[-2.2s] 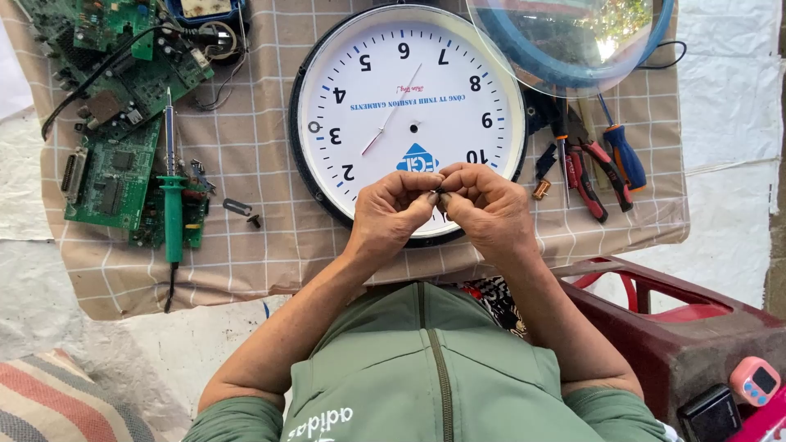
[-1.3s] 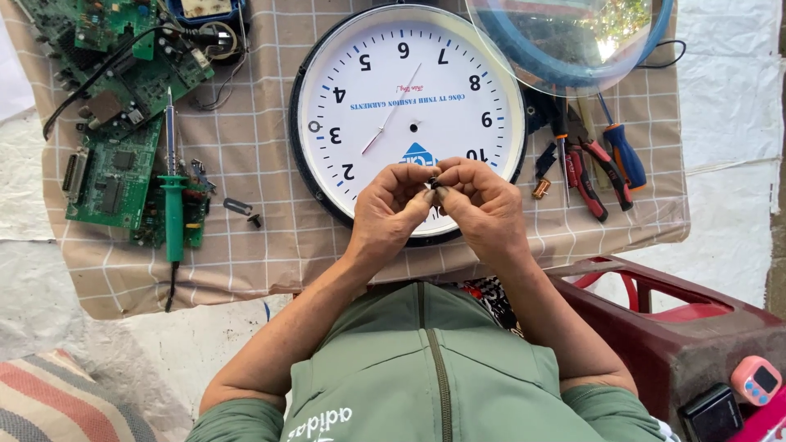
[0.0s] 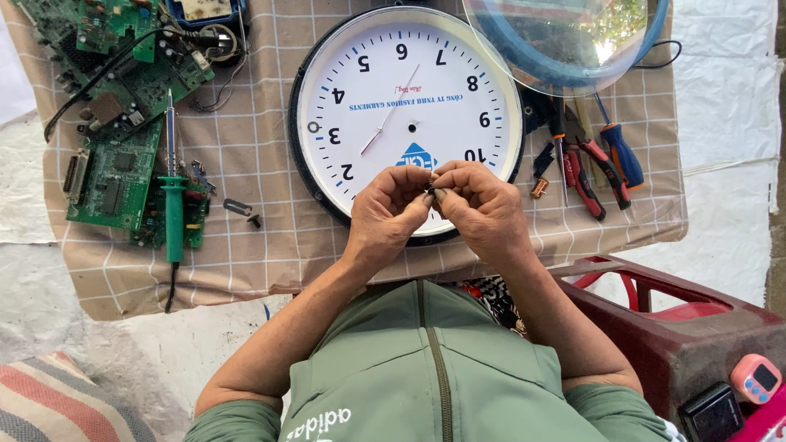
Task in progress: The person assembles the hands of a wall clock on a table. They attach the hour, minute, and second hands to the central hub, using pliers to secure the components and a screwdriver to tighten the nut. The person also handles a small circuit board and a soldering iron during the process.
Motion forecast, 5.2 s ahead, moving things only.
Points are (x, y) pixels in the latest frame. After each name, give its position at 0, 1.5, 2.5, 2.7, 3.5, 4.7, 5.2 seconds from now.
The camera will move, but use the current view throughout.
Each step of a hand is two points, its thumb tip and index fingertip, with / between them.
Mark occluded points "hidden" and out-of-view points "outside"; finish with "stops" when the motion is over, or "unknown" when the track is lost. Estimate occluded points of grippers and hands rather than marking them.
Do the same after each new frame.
right hand: (440, 189)/(437, 185) (442, 192)/(437, 186) (439, 193)/(434, 188) (438, 195)/(433, 190) (437, 190)/(432, 183) (441, 185)/(435, 153) (437, 185)/(430, 160)

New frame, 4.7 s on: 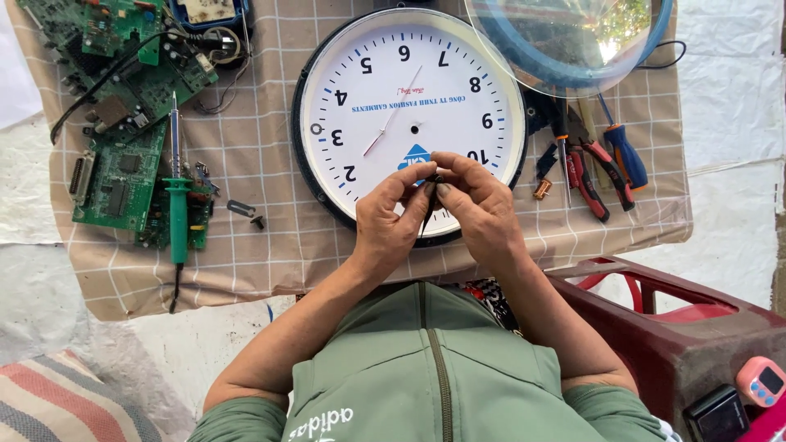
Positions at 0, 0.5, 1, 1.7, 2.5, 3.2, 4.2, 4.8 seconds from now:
long black clock hand: (430, 205) (431, 194) (449, 194) (433, 195) (423, 198) (427, 196) (447, 196) (453, 194)
short black clock hand: (434, 187) (432, 180) (444, 171) (431, 182) (423, 189) (425, 185) (446, 184) (451, 185)
left hand: (427, 185)/(431, 165) (431, 187)/(429, 173) (372, 231)/(381, 227) (387, 171)/(394, 165) (342, 201)/(345, 195) (328, 214)/(332, 207) (429, 219)/(434, 207) (435, 206)/(432, 192)
right hand: (443, 186)/(437, 154) (439, 186)/(433, 161) (448, 172)/(442, 154) (436, 193)/(428, 172) (430, 199)/(422, 181) (433, 193)/(424, 175) (450, 194)/(446, 176) (454, 191)/(451, 175)

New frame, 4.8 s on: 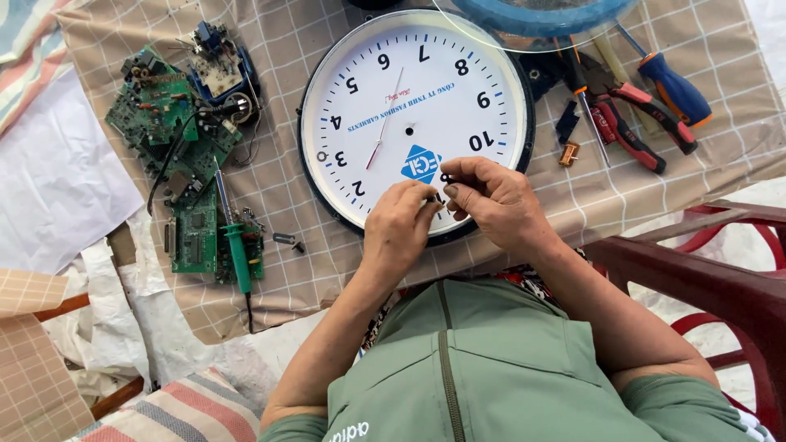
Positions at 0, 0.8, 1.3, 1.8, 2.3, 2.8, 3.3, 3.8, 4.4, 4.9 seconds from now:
long black clock hand: (450, 188) (433, 171) (427, 172) (426, 172) (436, 171) (431, 177) (427, 181) (426, 182) (418, 187) (415, 189)
short black clock hand: (446, 179) (429, 165) (422, 169) (422, 167) (432, 166) (427, 169) (423, 175) (422, 175) (416, 182) (413, 184)
left hand: (438, 203)/(433, 190) (419, 182)/(410, 169) (420, 181)/(413, 161) (419, 182)/(412, 158) (422, 182)/(414, 159) (419, 182)/(410, 163) (416, 182)/(413, 163) (417, 182)/(418, 160) (399, 177)/(406, 169) (397, 173)/(402, 176)
right hand: (449, 186)/(444, 169) (436, 170)/(429, 155) (435, 172)/(422, 160) (437, 174)/(424, 163) (436, 169)/(432, 158) (438, 177)/(428, 160) (429, 181)/(426, 166) (430, 181)/(427, 167) (417, 192)/(414, 177) (415, 192)/(412, 178)

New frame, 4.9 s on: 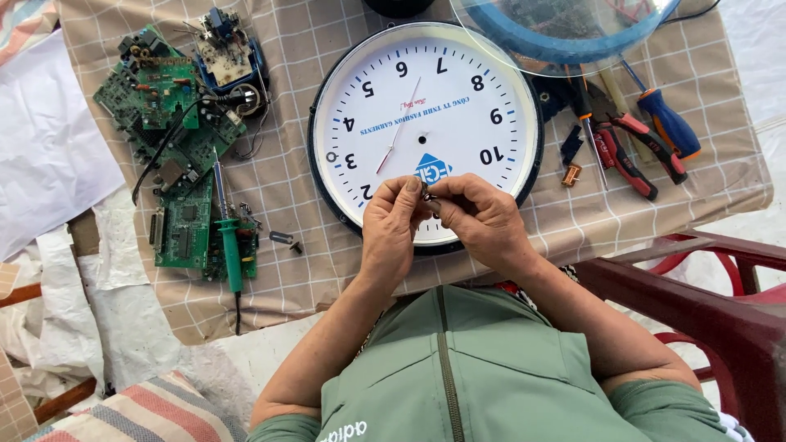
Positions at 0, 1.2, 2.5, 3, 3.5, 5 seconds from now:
long black clock hand: (431, 198) (436, 194) (439, 211) (439, 215) (436, 216) (431, 199)
short black clock hand: (430, 193) (445, 190) (448, 190) (436, 196) (437, 193) (431, 193)
left hand: (414, 181)/(418, 185) (415, 187)/(414, 178) (417, 190)/(425, 175) (418, 191)/(428, 180) (420, 192)/(430, 182) (421, 203)/(422, 189)
right hand: (433, 201)/(431, 187) (451, 179)/(445, 177) (450, 190)/(448, 187) (440, 200)/(439, 195) (443, 196)/(442, 191) (432, 197)/(428, 183)

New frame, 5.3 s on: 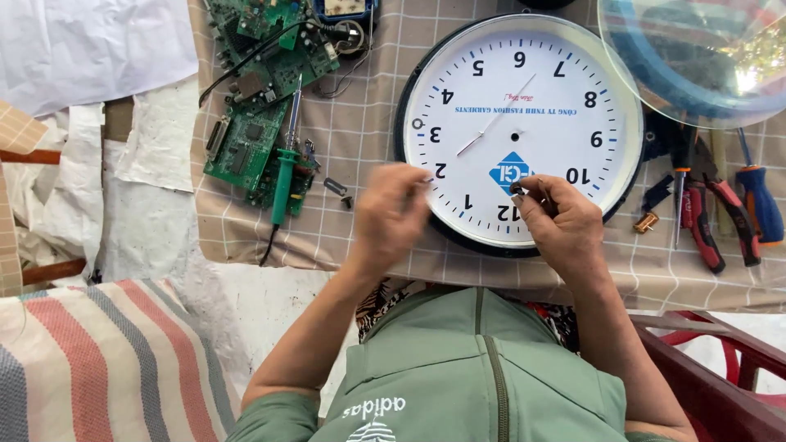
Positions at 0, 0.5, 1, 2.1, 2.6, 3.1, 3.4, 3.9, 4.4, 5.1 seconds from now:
long black clock hand: (523, 195) (519, 194) (517, 194) (503, 202) stops
left hand: (423, 188)/(430, 177) (290, 179)/(272, 172) (292, 177)/(283, 169) (302, 149)/(283, 134) (286, 146)/(271, 136) (287, 162)/(272, 142) (299, 155)/(271, 136) (304, 147)/(285, 132) (291, 146)/(284, 126) (310, 136)/(306, 131)
right hand: (522, 195)/(525, 181) (517, 196)/(521, 184) (514, 198)/(517, 186) (509, 200)/(510, 188) stops

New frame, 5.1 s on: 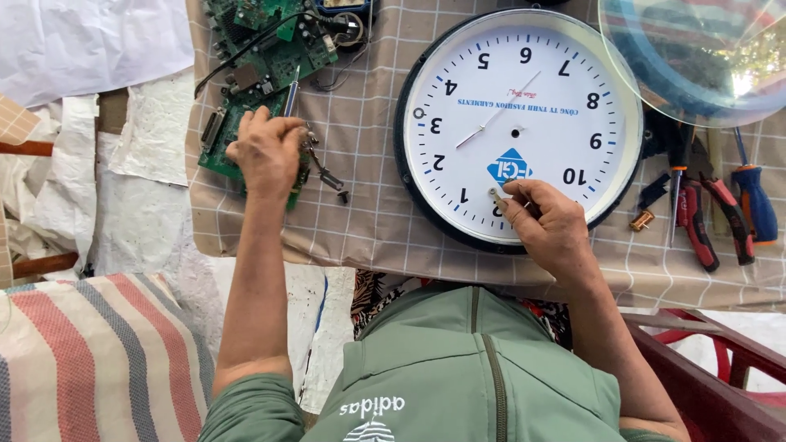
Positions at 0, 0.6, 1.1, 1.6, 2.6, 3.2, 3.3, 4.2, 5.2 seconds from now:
long black clock hand: (500, 199) (503, 211) (497, 203) (521, 201) (513, 198) (512, 198) (512, 198) (509, 199) (495, 188)
left hand: (305, 131)/(301, 126) (331, 136)/(333, 116) (446, 174)/(446, 165) (482, 190)/(488, 180) (497, 201)/(502, 193) (502, 204)/(509, 190) (501, 203)/(509, 186) (492, 201)/(499, 187) (463, 189)/(469, 177)
right hand: (504, 200)/(507, 187) (524, 193)/(522, 185) (500, 210)/(501, 200) (522, 201)/(522, 199) (528, 200)/(529, 192) (527, 200)/(524, 196) (526, 200)/(525, 197) (522, 207)/(515, 201) (550, 195)/(546, 183)

